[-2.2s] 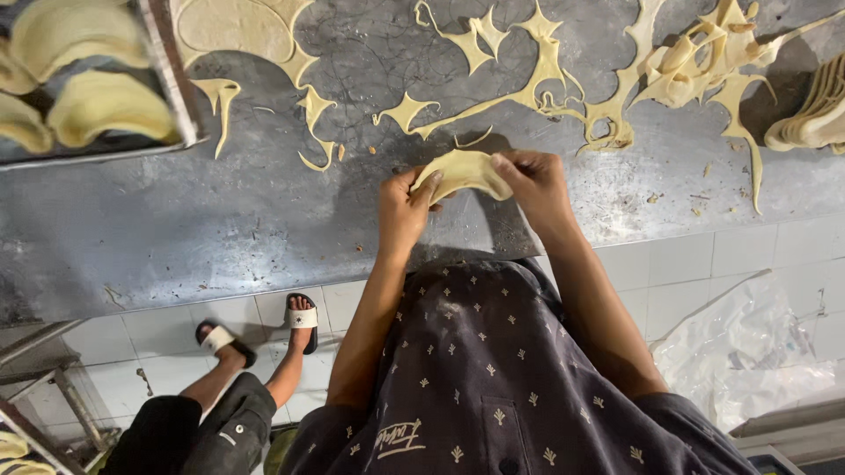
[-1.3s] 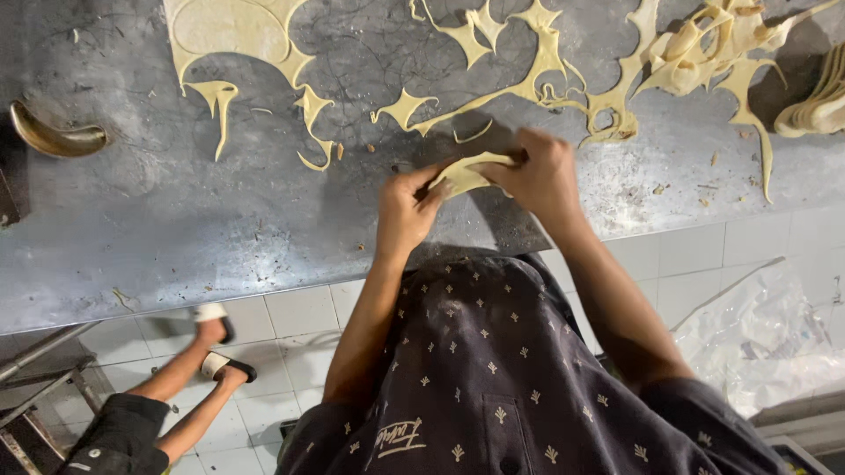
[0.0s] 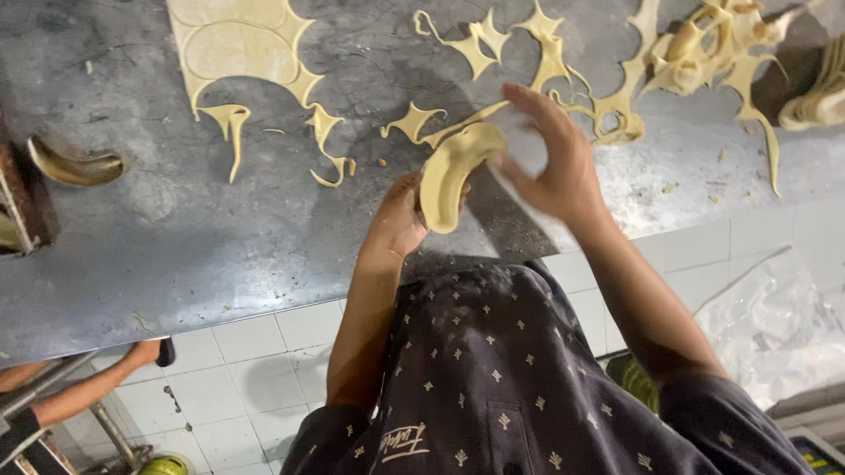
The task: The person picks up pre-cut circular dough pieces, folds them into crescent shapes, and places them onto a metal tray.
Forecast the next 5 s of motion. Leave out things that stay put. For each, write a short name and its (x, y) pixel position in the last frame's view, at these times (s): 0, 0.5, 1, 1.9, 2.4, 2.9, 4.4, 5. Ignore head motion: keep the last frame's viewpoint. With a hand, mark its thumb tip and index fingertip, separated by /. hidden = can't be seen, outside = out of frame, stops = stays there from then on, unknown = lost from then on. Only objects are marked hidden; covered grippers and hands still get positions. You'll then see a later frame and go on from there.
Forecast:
dough-lined crescent mold: (453, 169) (447, 158) (440, 166) (779, 86) hidden hidden hidden hidden
crescent metal mold: hidden hidden hidden hidden outside outside (285, 249) (496, 175)
left hand: (442, 172)/(457, 171) (413, 166)/(446, 166) (422, 165)/(441, 173) (792, 156)/(766, 90) (622, 174)/(613, 153) (636, 173)/(613, 143) (302, 268)/(281, 261) (479, 190)/(477, 177)
right hand: (480, 171)/(492, 116) (432, 206)/(426, 138) (423, 297)/(394, 234) (830, 97)/outside unknown

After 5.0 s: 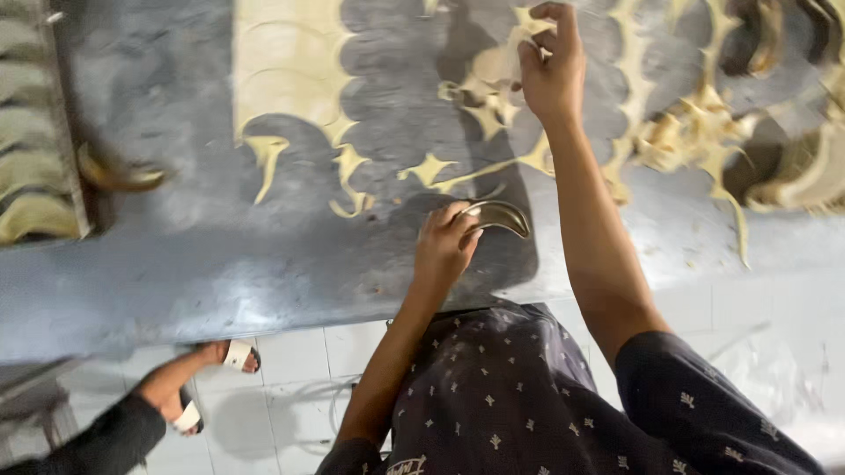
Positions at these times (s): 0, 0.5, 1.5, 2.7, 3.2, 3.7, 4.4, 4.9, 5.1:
crescent metal mold: (496, 215) (531, 229) hidden hidden hidden hidden hidden hidden hidden
oval dough piece: (508, 63) (545, 221) (508, 213) (511, 214) (507, 206) (511, 205) (514, 199) (524, 216) (524, 215)
left hand: (479, 230)/(477, 217) (493, 203)/(509, 206) (474, 212)/(467, 210) (475, 221)/(465, 221) (485, 216)/(469, 216) (485, 209)/(480, 203) (485, 207)/(481, 204) (514, 238)/(514, 217) (503, 228)/(503, 210)
right hand: (533, 48)/(534, 20) (573, 226)/(576, 183) (534, 223)/(538, 208) (543, 220)/(551, 213) (531, 214)/(538, 208) (537, 211)/(542, 202) (537, 205)/(540, 197) (520, 217)/(543, 206) (524, 214)/(534, 199)

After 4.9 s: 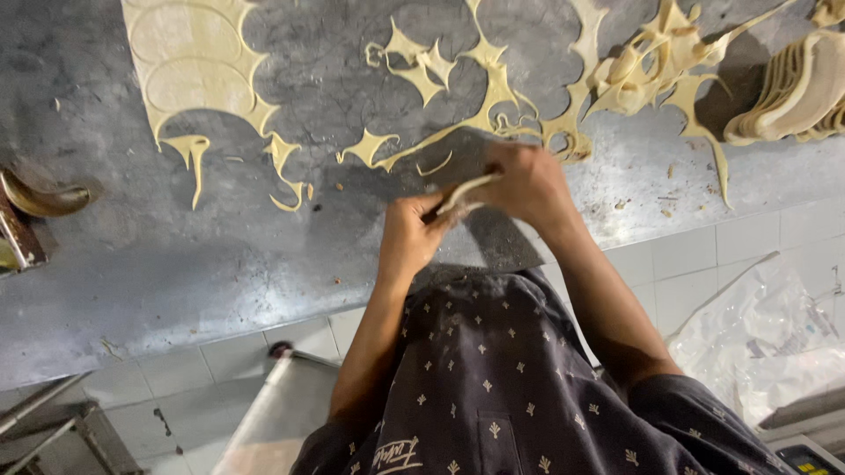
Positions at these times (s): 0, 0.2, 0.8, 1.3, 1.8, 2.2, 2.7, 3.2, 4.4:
oval dough piece: (467, 193) (465, 191) (464, 176) (433, 195) (420, 179) (416, 185) (419, 162) (450, 215) (736, 54)
left hand: (462, 216)/(460, 193) (449, 207)/(448, 187) (433, 199)/(431, 184) (417, 180)/(443, 198) (391, 178)/(422, 186) (395, 184)/(421, 183) (389, 189)/(412, 184) (436, 198)/(449, 210) (712, 119)/(701, 80)
right hand: (470, 191)/(493, 177) (471, 188)/(481, 170) (492, 167)/(491, 160) (460, 186)/(448, 150) (459, 245)/(444, 209) (430, 203)/(427, 139) (413, 274)/(372, 196) (469, 212)/(468, 200) (777, 37)/(794, 29)

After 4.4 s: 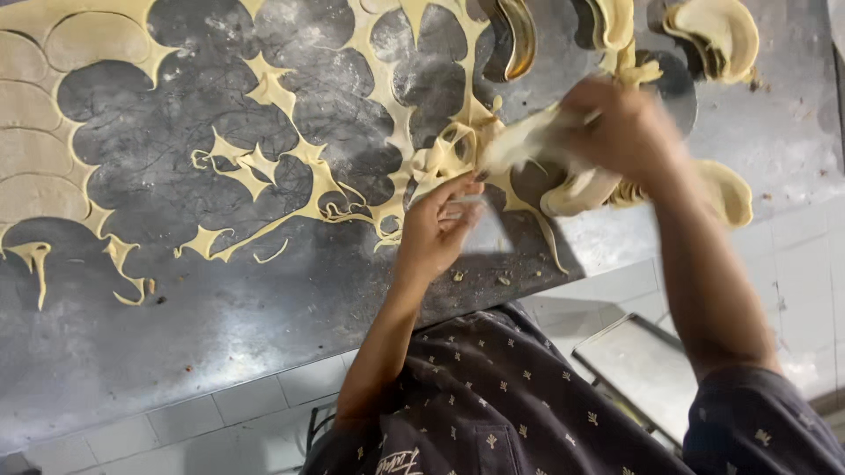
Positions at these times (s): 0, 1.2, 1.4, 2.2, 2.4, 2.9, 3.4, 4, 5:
oval dough piece: (531, 136) outside stops
oval dough piece: hidden outside outside outside outside (319, 66) (424, 226) (283, 272) (242, 301)
crescent metal mold: (519, 36) (519, 36) (519, 36) (519, 36) (519, 36) (519, 36) (519, 36) (519, 36) (383, 144)
left hand: (479, 209)/(474, 172) (305, 295)/(308, 278) (257, 323)/(261, 307) (281, 328)/(283, 314) (274, 321)/(277, 306) (191, 345)/(203, 319) (278, 295)/(286, 276) (271, 255)/(288, 234) (248, 293)/(235, 273)
right hand: (543, 129)/(561, 119) outside (433, 11)/outside outside (436, 0)/outside (344, 74)/(344, 60) (451, 231)/(469, 214) (527, 165)/(512, 173) (388, 156)/(396, 120)

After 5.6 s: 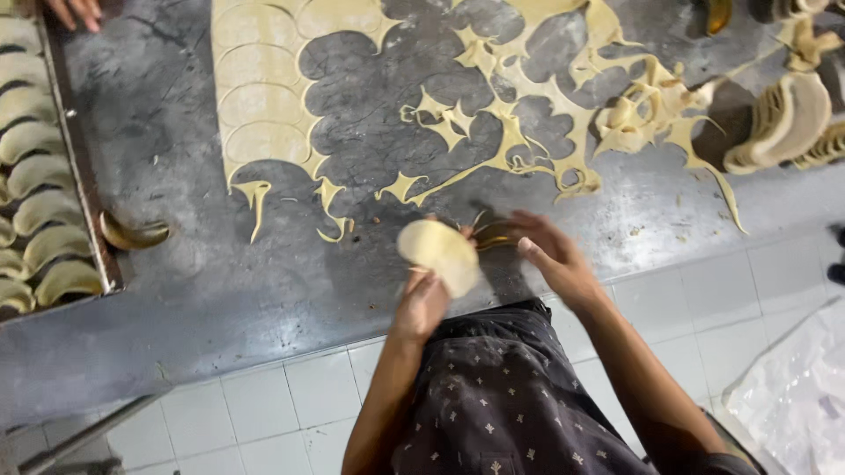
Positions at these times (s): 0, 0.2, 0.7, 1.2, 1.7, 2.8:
oval dough piece: (438, 256) (493, 236) (517, 250) (508, 228) stops
left hand: (435, 272)/(429, 217) (491, 251)/(479, 212) (482, 247)/(480, 246) (471, 235)/(466, 233) stops
right hand: (520, 240)/(514, 212) (505, 254)/(503, 244) (547, 256)/(545, 245) (549, 240)/(551, 231) stops

